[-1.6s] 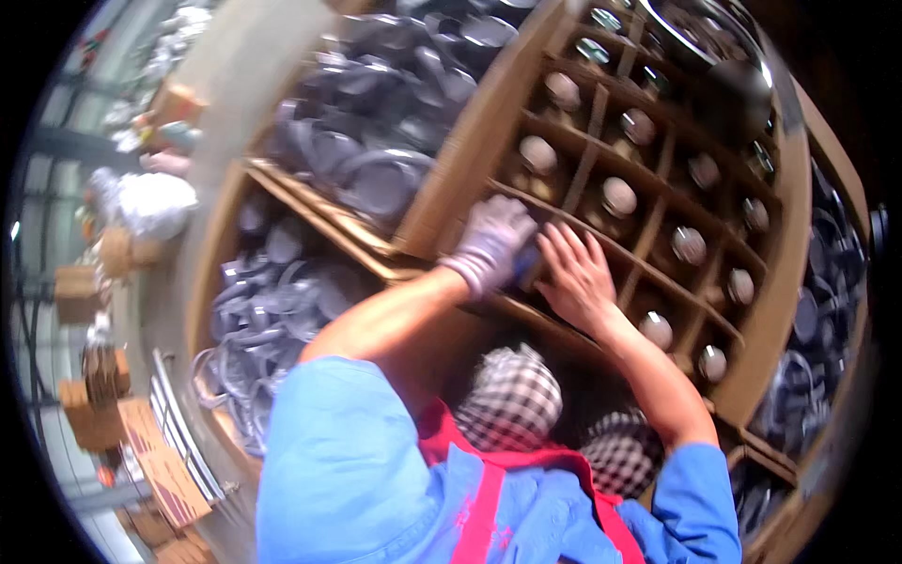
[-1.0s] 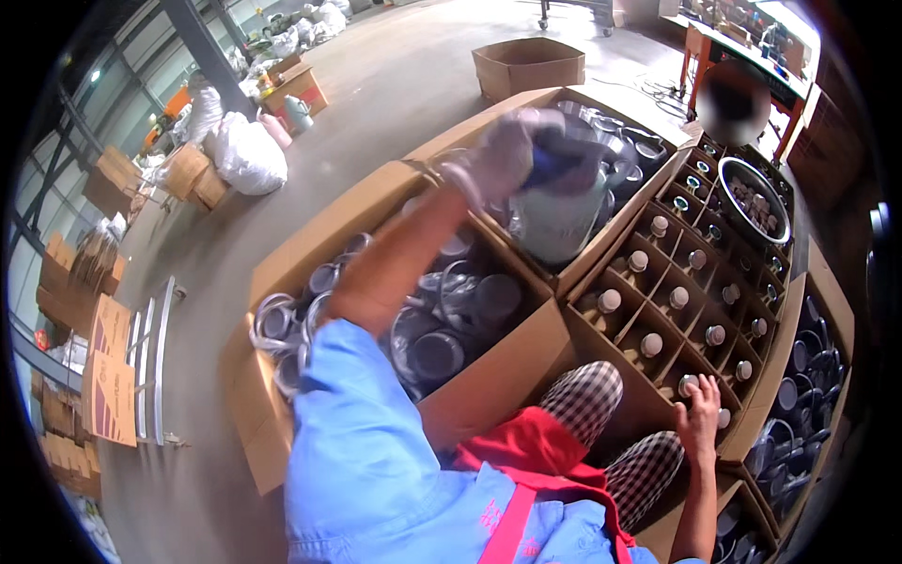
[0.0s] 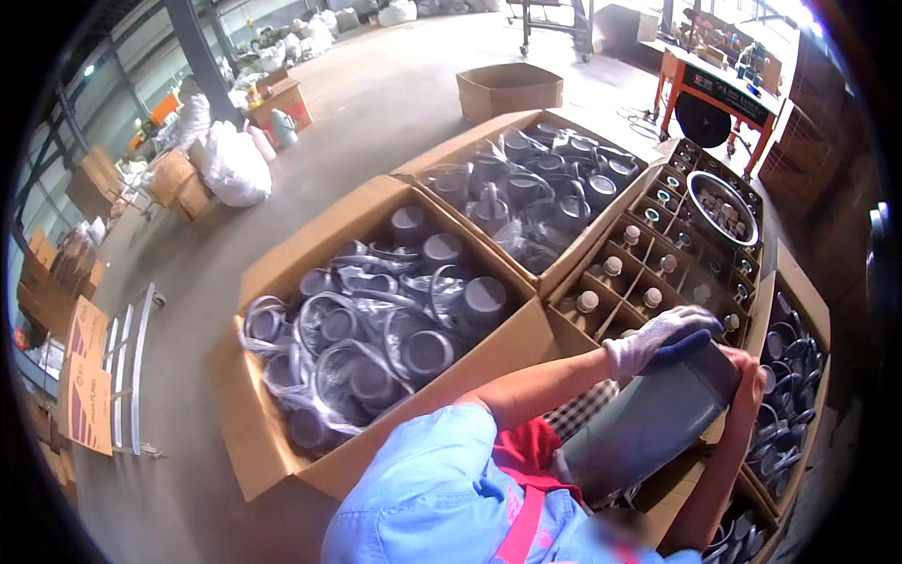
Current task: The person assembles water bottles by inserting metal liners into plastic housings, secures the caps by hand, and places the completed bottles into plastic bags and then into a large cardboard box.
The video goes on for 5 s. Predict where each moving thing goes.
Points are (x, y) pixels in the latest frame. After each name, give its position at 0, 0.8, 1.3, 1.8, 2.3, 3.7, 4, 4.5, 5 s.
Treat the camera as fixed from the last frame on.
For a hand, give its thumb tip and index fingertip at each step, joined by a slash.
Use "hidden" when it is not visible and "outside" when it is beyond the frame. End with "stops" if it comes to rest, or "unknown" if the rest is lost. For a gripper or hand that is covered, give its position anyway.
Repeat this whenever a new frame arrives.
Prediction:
mint green thermos housing: (645, 420) (620, 416) (620, 416) (620, 416) (620, 416) (620, 416) (611, 440) (629, 411) (642, 413)
gray round base cap: (709, 367) (705, 329) (699, 342) (692, 346) (686, 350) (700, 329) (698, 356) (700, 341) (705, 352)
shiny silver liner: (584, 306) (615, 292) (642, 280) (717, 301) (689, 371) (689, 371) hidden hidden hidden
left hand: (697, 328)/(711, 320) (669, 250)/(672, 264) (658, 244)/(679, 228) (723, 276)/(747, 269) (714, 262)/(723, 260) (690, 321)/(720, 292) (672, 351)/(699, 329) (666, 285)/(674, 276) (683, 325)/(708, 300)
right hand: (752, 358)/(719, 364) (754, 326)/(727, 320) (702, 338)/(692, 334) (760, 379)/(758, 318) (683, 355)/(696, 335) (776, 351)/(748, 325) (747, 394)/(734, 343) (763, 398)/(744, 350) (777, 363)/(727, 347)

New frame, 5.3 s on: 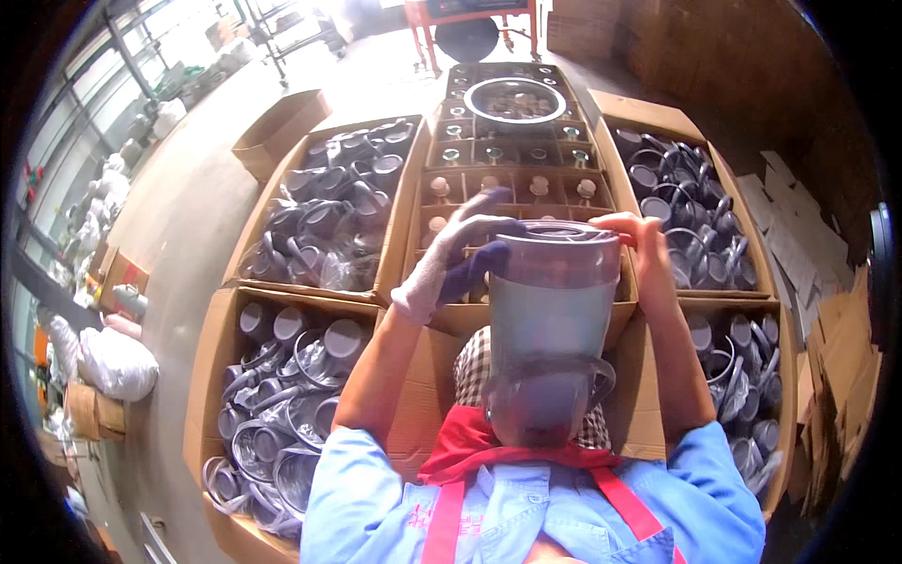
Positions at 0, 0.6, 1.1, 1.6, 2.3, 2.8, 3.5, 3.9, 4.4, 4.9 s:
mint green thermos housing: (550, 324) (551, 337) (589, 438) (568, 370) (557, 331) (557, 331) (526, 336) (644, 343) (785, 416) (766, 452)
gray round base cap: (555, 251) (566, 266) (614, 334) (633, 297) (576, 250) (576, 250) (563, 262) hidden hidden hidden
clear plastic bag: (345, 268) (345, 268) (345, 268) (345, 268) (399, 227) (515, 206) (533, 316) (660, 346) (767, 440) (748, 475)
left hand: (505, 247)/(517, 228) (546, 268)/(557, 247) (642, 446)/(662, 418) (478, 260)/(490, 228) (436, 185)/(437, 190) (456, 178)/(464, 177) (469, 406)/(479, 392) (558, 271)/(562, 275) (702, 349)/(727, 333) (706, 377)/(711, 375)
right hand: (654, 219)/(593, 228) (600, 205)/(567, 227) (678, 350)/(655, 339) (644, 270)/(656, 267) (491, 171)/(470, 149) (595, 248)/(599, 217) (531, 483)/(541, 480) (693, 435)/(665, 454) (757, 543)/(755, 527) outside/(731, 557)

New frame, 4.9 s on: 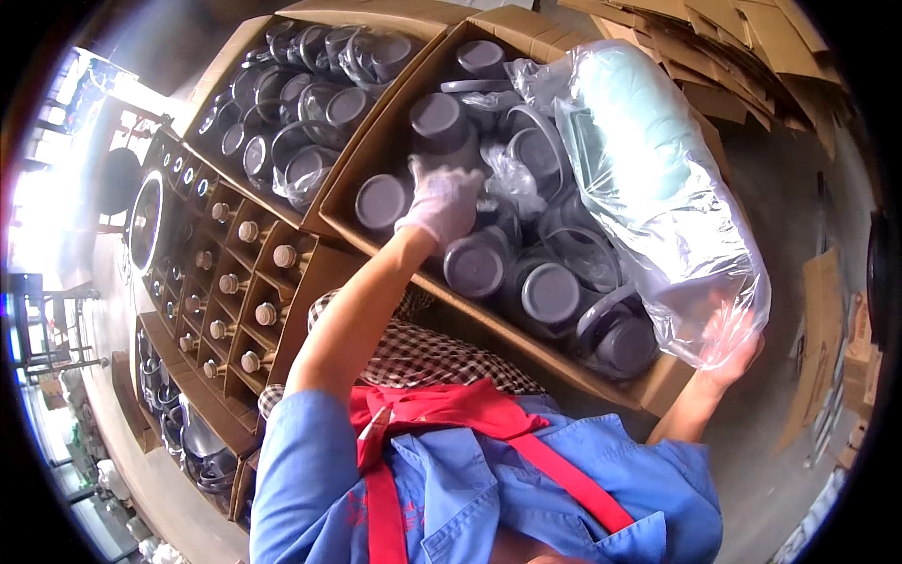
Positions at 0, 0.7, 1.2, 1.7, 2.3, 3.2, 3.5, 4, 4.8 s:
mint green thermos housing: (645, 162) (679, 180) (665, 162) (615, 293) (514, 248) hidden hidden hidden hidden
clear plastic bag: (655, 197) (694, 220) (683, 207) (633, 317) (529, 246) hidden hidden hidden hidden
lavender thermos housing: hidden (342, 203) (234, 286) (236, 325) (236, 325) (265, 315) (275, 309) (308, 399) (273, 452)
gray cup lid: hidden (220, 292) (238, 376) hidden hidden hidden (204, 407) (279, 429) (326, 501)
gray round base cap: hidden (488, 133) (242, 197) (235, 239) (235, 239) (231, 223) (263, 216) (342, 419) (195, 439)
clear plastic bag: hidden (495, 211) (460, 213) stops
left hand: (463, 203)/(472, 188) (194, 313)/(178, 288) (202, 396)/(202, 382) (334, 154)/(363, 142) (337, 420)/(288, 398) (304, 369)/(301, 368) (208, 419)/(200, 406) (341, 499)/(261, 487) (167, 445)/(184, 409)
right hand: (748, 347)/(734, 312) (799, 420)/(801, 380) (818, 412)/(817, 368) (796, 474)/(781, 442) (516, 255)/(498, 268) (259, 195)/(284, 171) (304, 178)/(334, 167) (381, 223)/(391, 220) (168, 433)/(192, 412)

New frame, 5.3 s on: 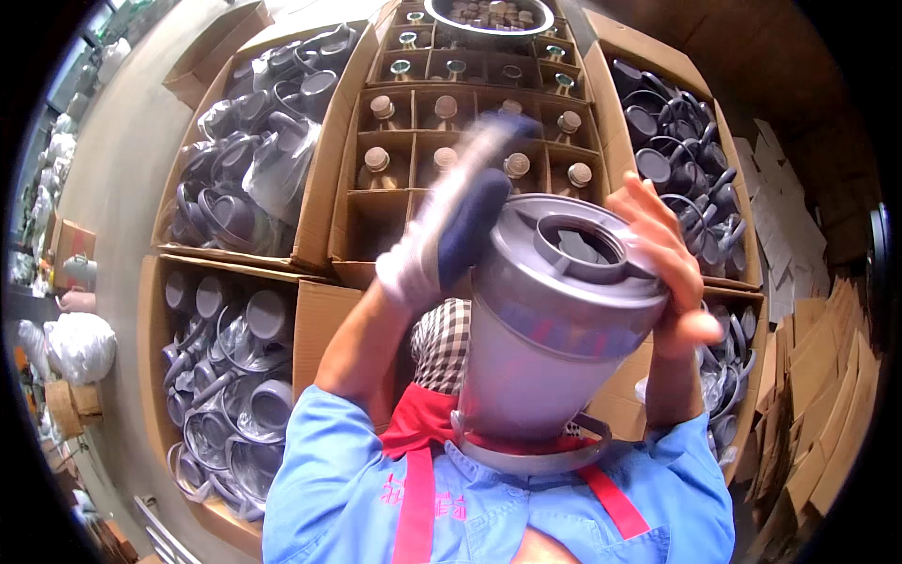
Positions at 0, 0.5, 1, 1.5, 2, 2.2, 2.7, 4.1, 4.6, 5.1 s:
lavender thermos housing: (543, 367) (532, 344) (532, 344) (532, 344) (532, 344) (532, 344) (532, 344) (510, 364) (514, 389) (524, 375)
gray round base cap: (571, 268) (591, 177) (630, 198) (621, 190) (558, 132) (727, 165) (593, 165) (542, 289) (549, 308) (560, 293)
shiny silver liner: hidden hidden (577, 148) (555, 293) (548, 313) (548, 313) (548, 313) hidden hidden hidden
left hand: (524, 185)/(528, 131) (453, 240)/(458, 215) (586, 226)/(671, 191) (544, 300)/(577, 256) (603, 76)/(598, 59) (602, 159)/(645, 117) (557, 263)/(602, 126) (501, 309)/(523, 258) (459, 236)/(531, 256) (479, 262)/(523, 232)
right hand: (720, 310)/(635, 183) (644, 174)/(609, 154) (624, 143)/(527, 141) (669, 217)/(629, 173) (574, 130)/(569, 112) (738, 109)/(689, 67) (644, 186)/(590, 171) (648, 290)/(596, 242) (652, 333)/(595, 316) (703, 302)/(612, 256)

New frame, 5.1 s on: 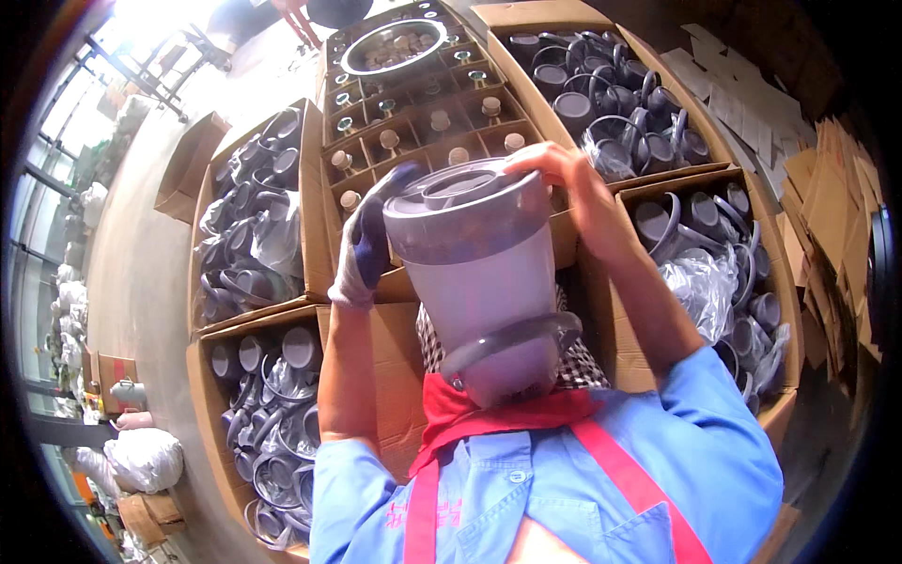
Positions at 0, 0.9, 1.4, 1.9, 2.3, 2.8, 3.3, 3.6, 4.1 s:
lavender thermos housing: (486, 293) (559, 432) (528, 346) (472, 293) (472, 293) (445, 327) (363, 294) (232, 287) (252, 269)
gray cup lid: (507, 378) hidden hidden hidden hidden (504, 400) (303, 352) (182, 300) (270, 280)
gray round base cap: (467, 209) (593, 381) (473, 273) (459, 199) (459, 199) hidden hidden hidden hidden
clear plastic bag: (696, 293) (696, 293) (696, 287) (559, 144) (489, 225) (458, 269) (395, 294) (257, 286) (264, 263)
left hand: (385, 201)/(419, 180) (564, 484)/(558, 398) (390, 320)/(401, 280) (486, 121)/(494, 120) (408, 307)/(414, 292) (465, 370)/(477, 351) (298, 345)/(280, 317) (244, 268)/(247, 266) (236, 279)/(237, 279)
right hand: (576, 157)/(506, 172) (603, 344)/(598, 304) (684, 336)/(693, 317) (475, 55)/(475, 63) (571, 329)/(569, 311) (535, 435)/(542, 423) (506, 316)/(503, 291) (284, 273)/(286, 261) (255, 253)/(266, 264)

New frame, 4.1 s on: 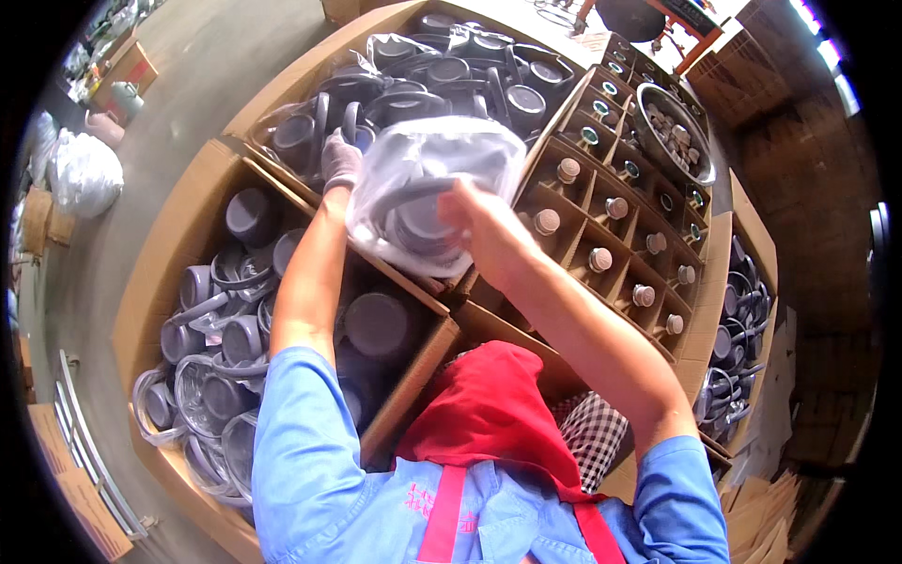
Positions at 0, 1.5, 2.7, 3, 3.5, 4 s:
lavender thermos housing: (434, 200) (493, 222) stops
gray cup lid: (423, 219) (483, 253) stops
clear plastic bag: (434, 190) (491, 215) stops
mint green thermos housing: hidden (617, 480) (623, 446) stops
gray round base cap: hidden (708, 431) (695, 345) (674, 331) (646, 313) (776, 352)
shiny silver liner: hidden hidden (781, 363) (783, 432) (696, 445) (696, 445)
left hand: (347, 133)/(346, 133) (712, 439)/(744, 415) (724, 364)/(770, 360) (794, 372)/(817, 324) (719, 380)/(722, 357) (746, 352)/(788, 335)
right hand: (454, 183)/(441, 201) (752, 429)/(722, 370) (714, 299)/(674, 266) (757, 400)/(736, 356) (632, 316)/(651, 288) (760, 362)/(753, 327)

